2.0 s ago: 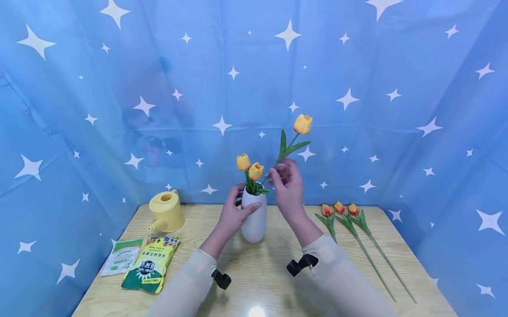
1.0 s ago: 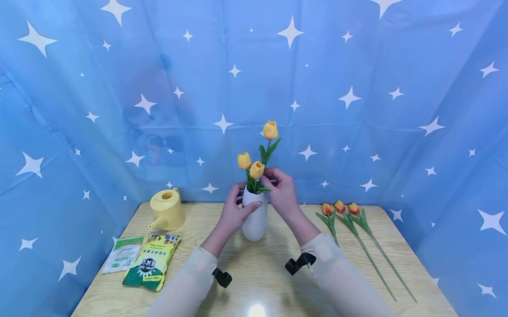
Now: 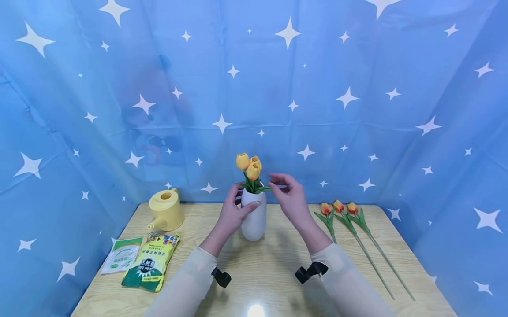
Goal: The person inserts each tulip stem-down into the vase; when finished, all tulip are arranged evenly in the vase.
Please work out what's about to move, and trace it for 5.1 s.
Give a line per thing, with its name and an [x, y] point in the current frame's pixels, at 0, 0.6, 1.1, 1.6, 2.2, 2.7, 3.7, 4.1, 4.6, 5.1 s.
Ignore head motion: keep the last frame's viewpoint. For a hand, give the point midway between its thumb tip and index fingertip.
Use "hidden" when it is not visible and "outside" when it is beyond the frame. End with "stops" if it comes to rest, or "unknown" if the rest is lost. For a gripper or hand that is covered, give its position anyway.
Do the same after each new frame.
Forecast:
yellow tulip with green stem: [330, 226] [330, 226] [330, 226] [326, 225] [327, 223] [325, 224] [328, 217] [334, 211] [341, 201] [347, 188]
right hand: [276, 180] [321, 211] [338, 233] [339, 240] [340, 238] [336, 236] [334, 228] [335, 223] [336, 212] [337, 194]

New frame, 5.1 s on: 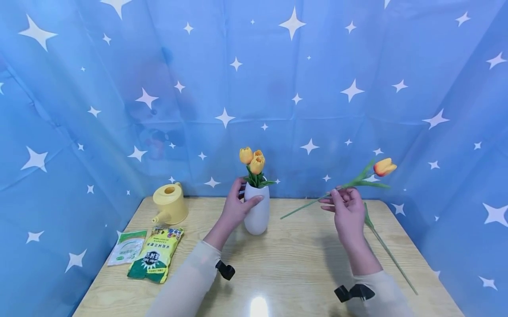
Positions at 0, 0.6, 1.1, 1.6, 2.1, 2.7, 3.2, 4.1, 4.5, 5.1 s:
yellow tulip with green stem: [353, 183] [362, 161] [349, 147] [328, 141] [315, 136] [287, 144] [275, 151] [270, 168] stops
right hand: [341, 189] [344, 162] [330, 153] [313, 150] [304, 147] [282, 158] [273, 169] [284, 179] [299, 188] [326, 205]

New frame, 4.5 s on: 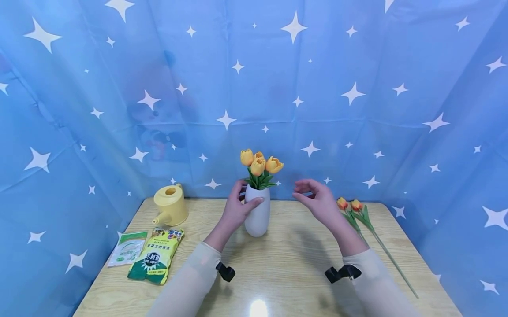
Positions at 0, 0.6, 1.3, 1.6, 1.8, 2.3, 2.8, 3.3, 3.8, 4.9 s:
yellow tulip with green stem: [354, 223] [354, 223] [354, 223] [354, 223] [354, 223] [354, 224] [353, 226] [347, 223] [341, 218] [325, 214]
right hand: [300, 190] [327, 207] [359, 219] [365, 226] [365, 228] [367, 233] [367, 235] [364, 234] [357, 231] [341, 222]

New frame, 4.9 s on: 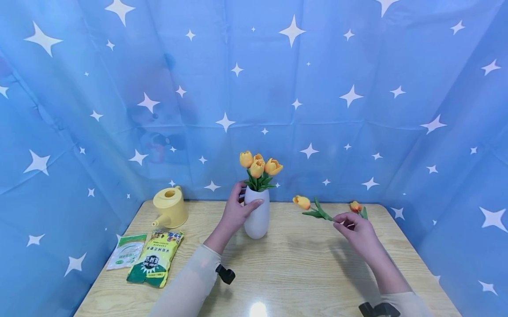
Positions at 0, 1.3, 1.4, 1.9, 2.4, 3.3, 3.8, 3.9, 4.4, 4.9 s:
yellow tulip with green stem: [324, 215] [348, 213] [348, 211] [350, 195] [355, 179] [353, 156] [331, 149] [325, 147] [307, 148] [289, 156]
right hand: [340, 223] [334, 220] [335, 219] [337, 206] [338, 187] [330, 164] [314, 160] [311, 159] [296, 161] [283, 172]

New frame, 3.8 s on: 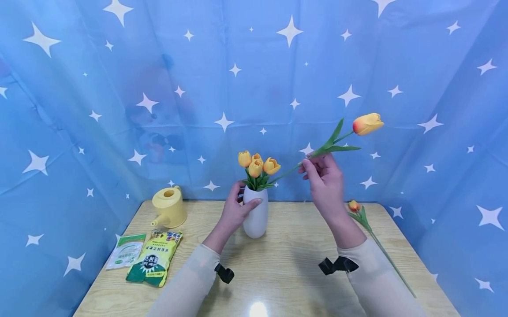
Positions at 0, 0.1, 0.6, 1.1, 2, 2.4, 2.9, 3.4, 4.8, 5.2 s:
yellow tulip with green stem: [328, 148] [322, 146] [304, 147] [287, 156] [282, 162] [282, 164] [278, 169] [275, 171] [272, 175] [272, 175]
right hand: [312, 159] [309, 158] [294, 160] [281, 172] [274, 183] [276, 179] [274, 182] [271, 184] [272, 188] [289, 193]

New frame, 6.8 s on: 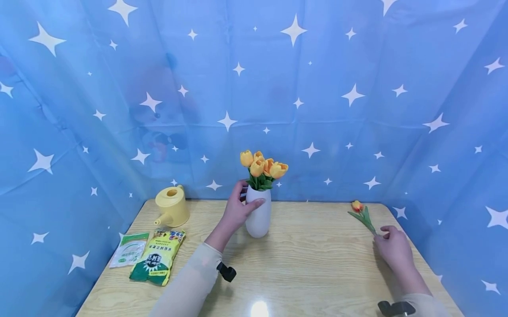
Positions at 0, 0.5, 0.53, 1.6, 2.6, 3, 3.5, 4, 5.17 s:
yellow tulip with green stem: [370, 225] [371, 226] [371, 226] [357, 218] [347, 225] [363, 223] [365, 207] [368, 194] [349, 172]
right hand: [386, 233] [386, 238] [386, 238] [376, 232] [356, 223] [348, 218] [350, 213] [349, 198] [323, 177]

